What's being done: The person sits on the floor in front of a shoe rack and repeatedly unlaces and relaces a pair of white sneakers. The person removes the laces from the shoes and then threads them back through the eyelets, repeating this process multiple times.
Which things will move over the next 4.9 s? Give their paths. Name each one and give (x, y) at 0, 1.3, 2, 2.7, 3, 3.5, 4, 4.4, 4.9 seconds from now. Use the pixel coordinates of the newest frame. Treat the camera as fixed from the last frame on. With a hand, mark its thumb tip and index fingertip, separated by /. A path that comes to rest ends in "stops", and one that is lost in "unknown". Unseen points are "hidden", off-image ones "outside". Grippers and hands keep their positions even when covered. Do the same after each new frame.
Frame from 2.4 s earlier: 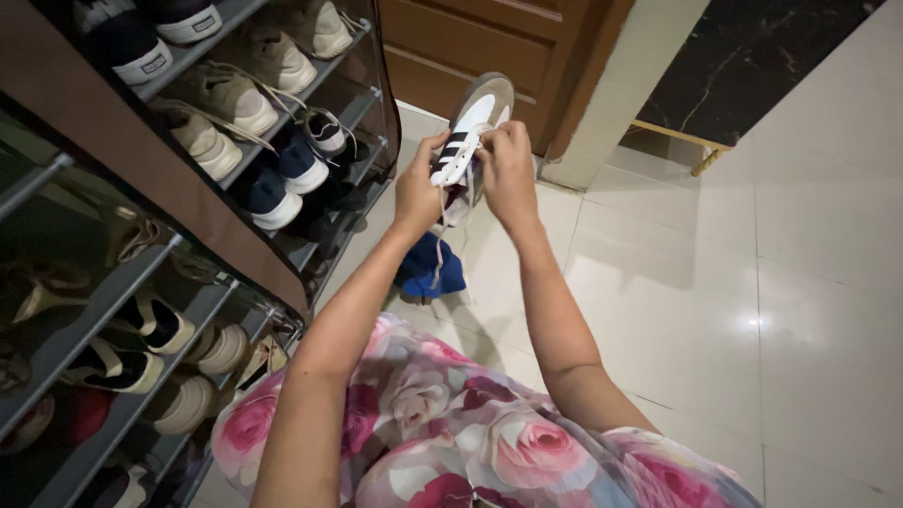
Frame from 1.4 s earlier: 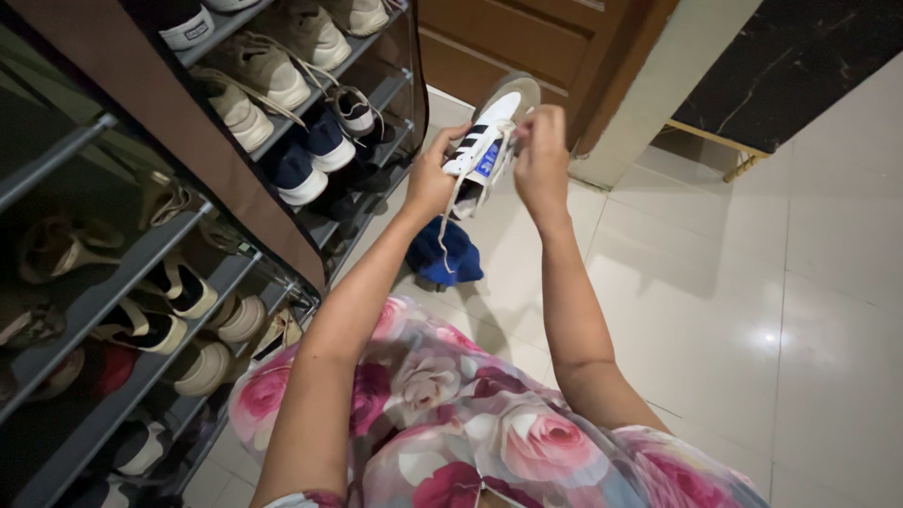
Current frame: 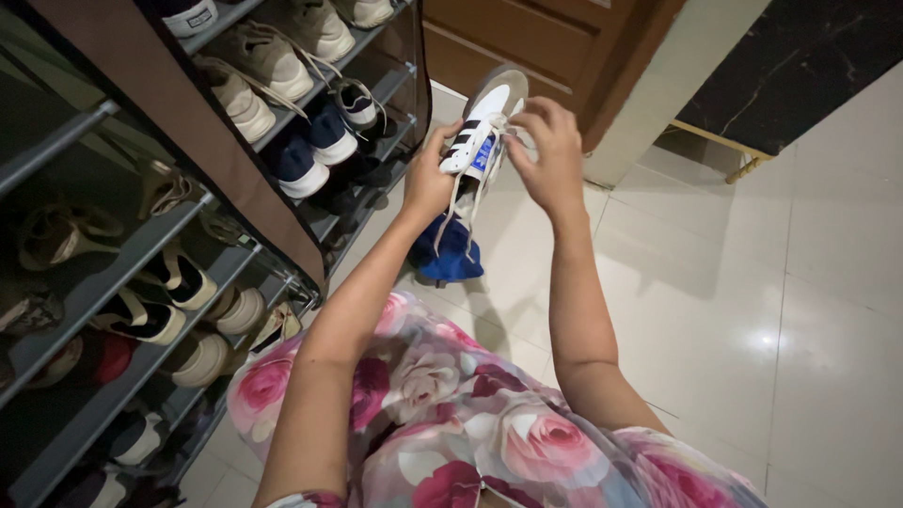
white sneaker with black stripes: (480, 138) (436, 144) (448, 145) (404, 125) (386, 125) (390, 157) (363, 184) (374, 166) (356, 185)
white shoelace: (483, 169) (463, 143) (459, 163) (422, 157) (406, 160) (402, 180) (416, 166) (396, 232) (391, 198)
left hand: (466, 159)/(461, 122) (415, 168)/(409, 137) (425, 169)/(421, 142) (387, 145)/(379, 123) (379, 161)/(361, 130) (379, 193)/(364, 159) (353, 213)/(338, 190) (365, 195)/(351, 164) (345, 212)/(332, 184)
right hand: (508, 141)/(515, 126) (535, 104)/(540, 103) (469, 143)/(477, 134) (447, 191)/(453, 192) (437, 144)/(436, 137) (411, 144)/(415, 135) (466, 158)/(467, 120) (385, 181)/(396, 172) (410, 180)/(411, 186)

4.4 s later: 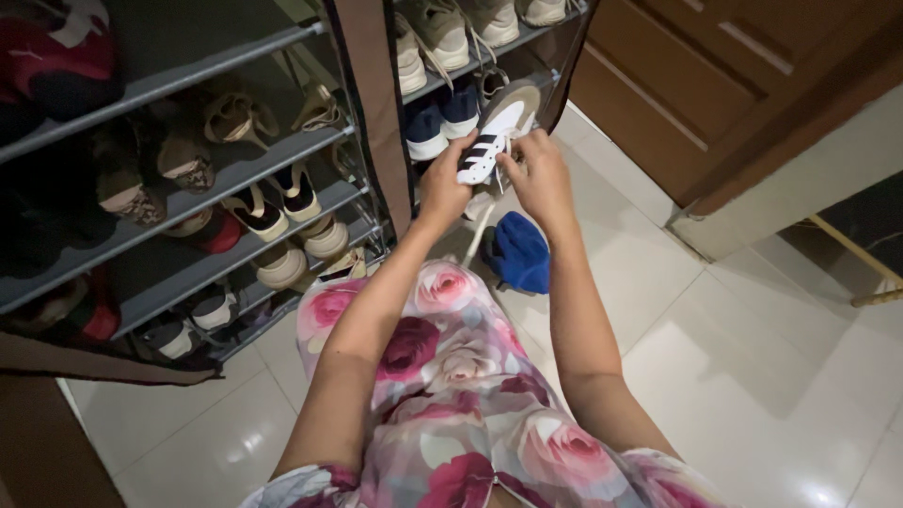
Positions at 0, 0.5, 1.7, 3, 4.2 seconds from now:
white sneaker with black stripes: (494, 141) (465, 155) (475, 147) (485, 191) (570, 237)
white shoelace: (488, 209) (500, 175) (528, 250) hidden hidden
blue cloth: (519, 254) (519, 254) (519, 254) (519, 254) (528, 235)
left hand: (475, 165)/(475, 132) (445, 176)/(444, 146) (457, 172)/(451, 141) (482, 195)/(468, 185) (541, 210)/(538, 196)
right hand: (500, 158)/(512, 153) (527, 163)/(525, 170) (530, 184)/(517, 149) (496, 207)/(501, 211) (557, 227)/(563, 222)

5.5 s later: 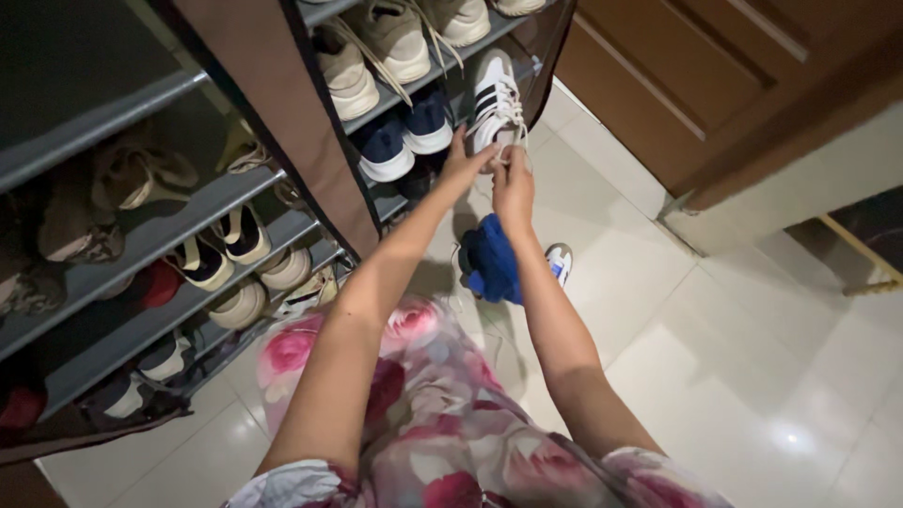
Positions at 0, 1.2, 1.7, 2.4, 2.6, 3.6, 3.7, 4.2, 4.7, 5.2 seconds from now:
white sneaker with black stripes: (495, 107) (499, 177) (489, 185) (485, 195) (483, 197) (473, 191) (476, 194) (472, 191) (465, 193) (477, 186)
left hand: (497, 142)/(462, 117) (484, 205)/(471, 183) (464, 214)/(456, 186) (472, 214)/(456, 196) (469, 210)/(456, 200) (461, 212)/(442, 188) (463, 217)/(444, 192) (458, 203)/(425, 173) (456, 217)/(418, 182) (456, 202)/(431, 179)
right hand: (495, 161)/(501, 157) (504, 227)/(518, 212) (551, 208)/(549, 211) (494, 218)/(499, 215) (488, 229)/(486, 218) (469, 233)/(479, 211) (474, 228)/(480, 214) (518, 215)/(524, 195) (465, 230)/(478, 217) (508, 209)/(509, 210)

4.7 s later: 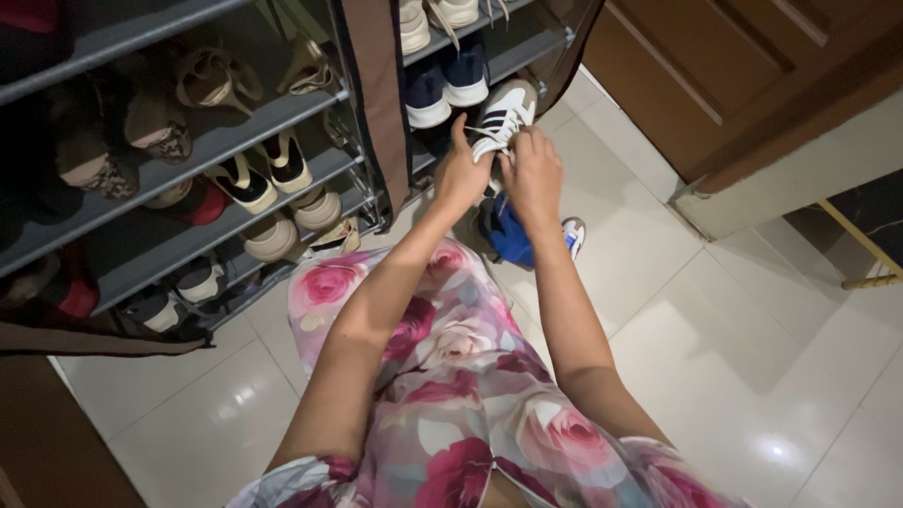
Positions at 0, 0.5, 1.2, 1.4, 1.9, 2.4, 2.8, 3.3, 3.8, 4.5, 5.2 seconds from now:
white sneaker with black stripes: (502, 124) (509, 131) (504, 106) (502, 108) (501, 106) (504, 114) (481, 114) (497, 128) (503, 114) (501, 114) (511, 105)
left hand: (490, 149)/(458, 112) (488, 143)/(466, 120) (486, 135)/(473, 107) (483, 137)/(473, 108) (490, 132)/(473, 104) (482, 131)/(473, 109) (467, 133)/(453, 112) (478, 168)/(476, 122) (478, 147)/(472, 106) (466, 149)/(471, 102) (483, 138)/(481, 91)
right hand: (501, 156)/(515, 143) (544, 138)/(545, 140) (513, 145)/(530, 129) (529, 138)/(542, 130) (518, 139)/(528, 123) (544, 135)/(534, 136) (537, 130)/(538, 130) (501, 144)/(510, 144) (498, 153)/(506, 141) (505, 167)/(511, 162) (505, 155)/(506, 139)

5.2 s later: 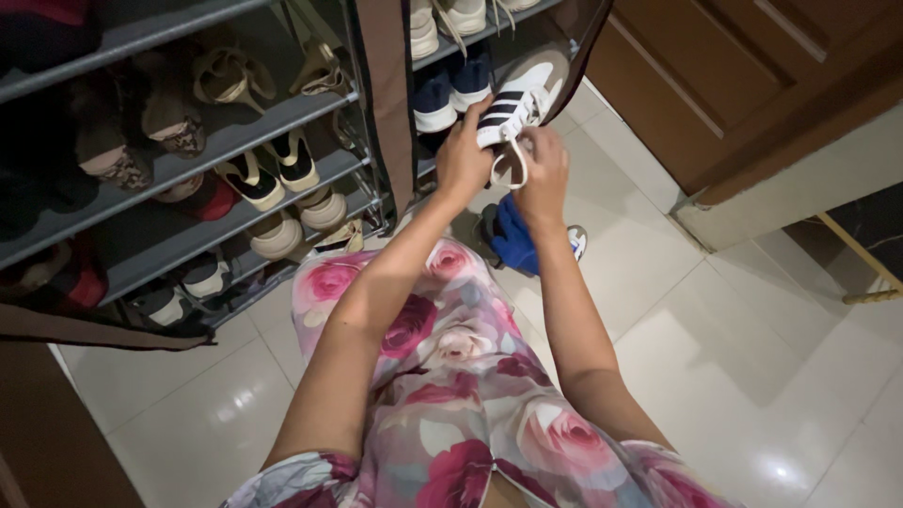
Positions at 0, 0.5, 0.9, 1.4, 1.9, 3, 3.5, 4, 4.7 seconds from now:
white sneaker with black stripes: (516, 110) (524, 113) (516, 109) (514, 116) (495, 120) (498, 130) (498, 134) (499, 136) (495, 128)
left hand: (489, 142)/(488, 96) (492, 142)/(491, 104) (492, 139)/(481, 103) (490, 144)/(481, 114) (486, 142)/(468, 118) (471, 150)/(468, 126) (481, 149)/(472, 139) (479, 154)/(473, 146) (478, 147)/(468, 133)
right hand: (510, 159)/(512, 143) (513, 165)/(522, 149) (510, 158)/(522, 138) (511, 165)/(509, 150) (503, 161)/(518, 139) (510, 153)/(511, 144) (501, 152)/(502, 135) (505, 149)/(512, 151) (493, 146)/(498, 141)

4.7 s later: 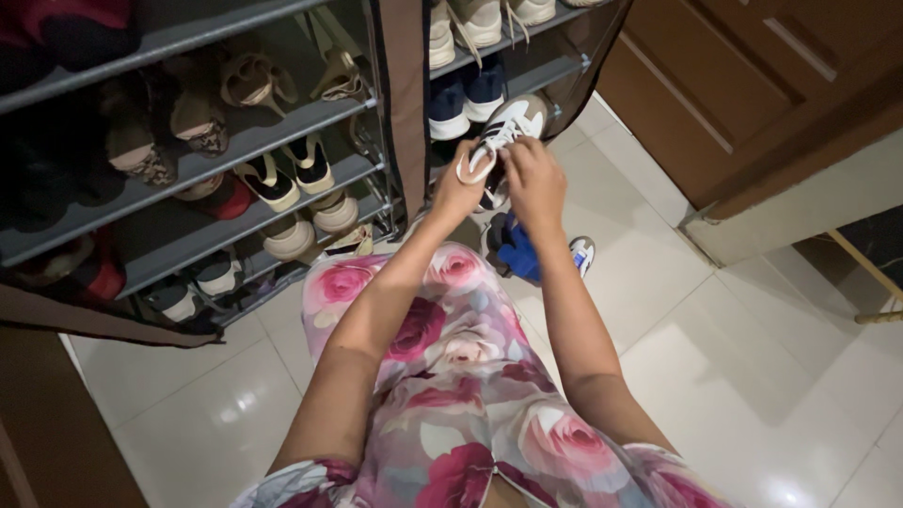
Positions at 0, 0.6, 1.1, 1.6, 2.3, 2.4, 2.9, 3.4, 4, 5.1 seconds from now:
white sneaker with black stripes: (508, 137) (502, 136) (501, 128) (513, 140) (520, 125) (521, 130) (514, 124) (519, 117) (523, 121) (529, 120)
left hand: (490, 155)/(480, 141) (487, 153)/(471, 142) (489, 152)/(473, 129) (476, 145)/(478, 147) (502, 149)/(489, 126) (498, 153)/(489, 132) (489, 147)/(483, 130) (488, 140)/(487, 121) (505, 150)/(491, 118) (503, 148)/(496, 115)
right hand: (505, 155)/(510, 150) (526, 147)/(531, 142) (499, 164)/(507, 142) (533, 161)/(530, 162) (509, 155)/(513, 146) (515, 153)/(515, 150) (526, 153)/(541, 145) (547, 153)/(561, 143) (533, 159)/(539, 149) (543, 162)/(545, 146)

